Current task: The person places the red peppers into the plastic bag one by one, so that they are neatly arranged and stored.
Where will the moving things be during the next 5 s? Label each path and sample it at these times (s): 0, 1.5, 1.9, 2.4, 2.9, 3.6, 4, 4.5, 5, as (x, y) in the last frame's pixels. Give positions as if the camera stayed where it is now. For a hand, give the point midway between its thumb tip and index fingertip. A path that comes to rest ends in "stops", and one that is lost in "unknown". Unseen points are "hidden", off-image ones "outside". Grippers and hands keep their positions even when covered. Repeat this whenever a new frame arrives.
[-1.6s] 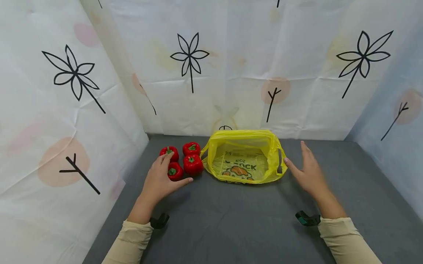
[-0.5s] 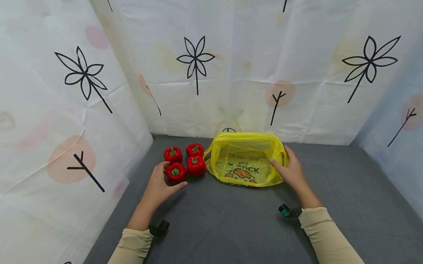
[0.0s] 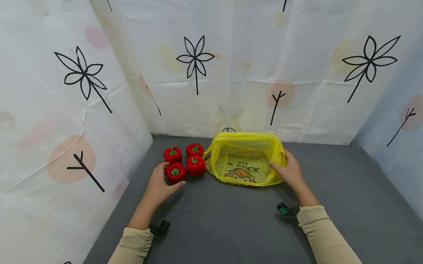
red bell pepper: (176, 172) (176, 172) (176, 172) (175, 172) (171, 168) (181, 162) (194, 158) (212, 156) (232, 160)
left hand: (175, 173) (173, 172) (174, 173) (173, 174) (170, 169) (180, 161) (192, 158) (210, 156) (231, 161)

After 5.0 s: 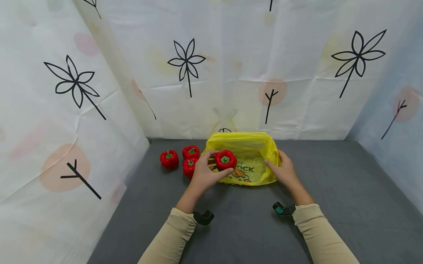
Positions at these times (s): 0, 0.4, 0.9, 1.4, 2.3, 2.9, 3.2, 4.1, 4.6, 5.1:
red bell pepper: (225, 161) (236, 161) (246, 159) (251, 157) (256, 153) stops
left hand: (226, 162) (237, 161) (247, 160) (252, 157) (257, 151) (258, 150) (258, 150) (253, 155) (243, 159) (218, 156)

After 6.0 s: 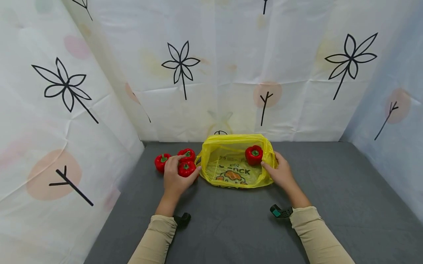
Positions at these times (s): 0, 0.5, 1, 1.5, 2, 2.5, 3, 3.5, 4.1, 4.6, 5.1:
red bell pepper: (187, 169) (187, 169) (188, 170) (188, 170) (188, 169) (190, 168) (195, 167) (204, 167) (215, 166) (222, 165) (229, 164)
left hand: (191, 163) (190, 166) (190, 168) (190, 169) (190, 168) (192, 165) (197, 165) (207, 165) (218, 164) (225, 164) (232, 163)

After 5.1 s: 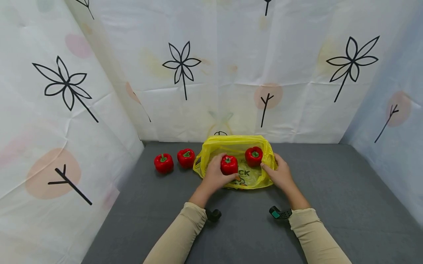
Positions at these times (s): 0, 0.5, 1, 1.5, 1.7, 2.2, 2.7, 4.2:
red bell pepper: (229, 165) (232, 164) (229, 166) (229, 166) (231, 164) (236, 158) (237, 155) (237, 154)
left hand: (231, 164) (233, 162) (230, 163) (230, 165) (232, 163) (236, 157) (237, 153) (228, 161)

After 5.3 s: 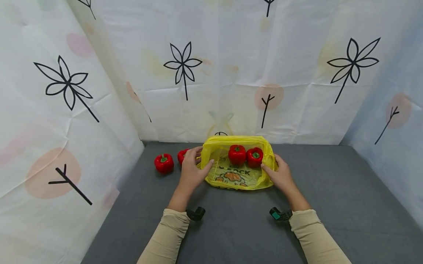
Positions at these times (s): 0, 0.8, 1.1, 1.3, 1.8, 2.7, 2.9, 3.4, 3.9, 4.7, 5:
left hand: (207, 155) (191, 149) (183, 148) (178, 148) (172, 150) (169, 154) (169, 154) (169, 155) (167, 156) (163, 158) (163, 160)

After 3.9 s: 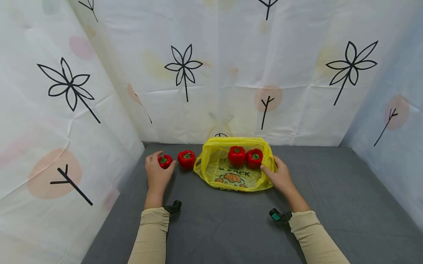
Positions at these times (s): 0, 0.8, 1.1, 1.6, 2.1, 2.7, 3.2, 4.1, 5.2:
red bell pepper: (165, 161) (164, 162) (164, 162) (163, 162) (163, 161) (168, 156) (173, 154) (184, 155) (198, 159)
left hand: (167, 157) (164, 159) (163, 161) (162, 162) (163, 160) (168, 154) (175, 153) (187, 153) (200, 157)

